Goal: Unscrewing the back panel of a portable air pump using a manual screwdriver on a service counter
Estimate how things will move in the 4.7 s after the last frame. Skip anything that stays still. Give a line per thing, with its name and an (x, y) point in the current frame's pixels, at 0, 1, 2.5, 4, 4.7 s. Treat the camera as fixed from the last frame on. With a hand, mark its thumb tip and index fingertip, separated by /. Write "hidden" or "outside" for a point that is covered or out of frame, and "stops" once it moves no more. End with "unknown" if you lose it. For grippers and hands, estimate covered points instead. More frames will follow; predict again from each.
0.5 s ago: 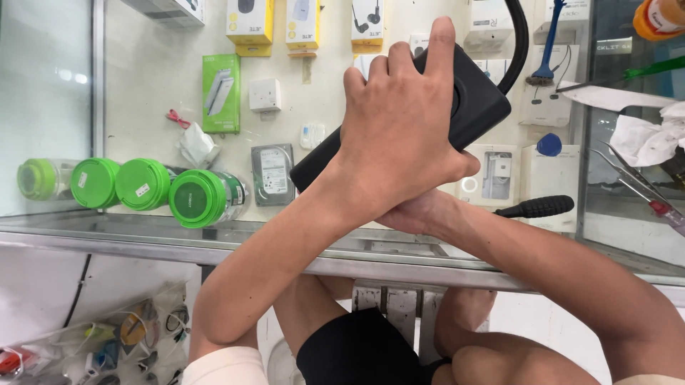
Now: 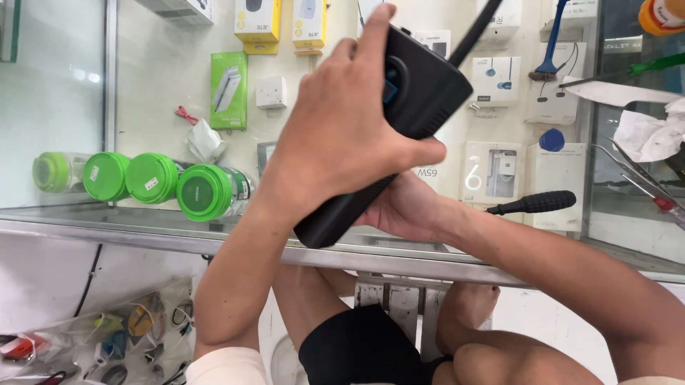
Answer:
black portable air pump: (385, 137) (240, 96) (243, 101) (240, 105) (236, 104)
left hand: (438, 153)/(390, 4) (184, 65)/(266, 6) (191, 73)/(270, 9) (195, 78)/(259, 11) (183, 75)/(254, 9)
right hand: (362, 161)/(330, 171) (494, 118)/(490, 105) (479, 107)/(471, 104) (523, 56)/(518, 71) (514, 59)/(516, 70)

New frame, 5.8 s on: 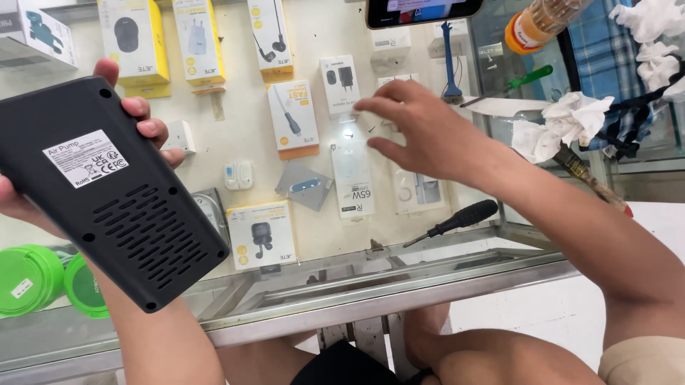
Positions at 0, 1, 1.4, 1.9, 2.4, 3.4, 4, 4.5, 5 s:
left hand: outside/(108, 64) (13, 179)/(111, 67) (8, 185)/(109, 68) outside/(100, 63) outside/(93, 84) outside/(97, 59) outside/(83, 96) outside/(101, 62) (14, 181)/(120, 62)
right hand: (369, 147)/(355, 110) (379, 128)/(370, 134) (438, 73)/(425, 70) (398, 123)/(389, 105) (342, 164)/(342, 159) (452, 52)/(463, 67) (351, 181)/(341, 186) (299, 256)/(298, 256) (492, 59)/(494, 58)

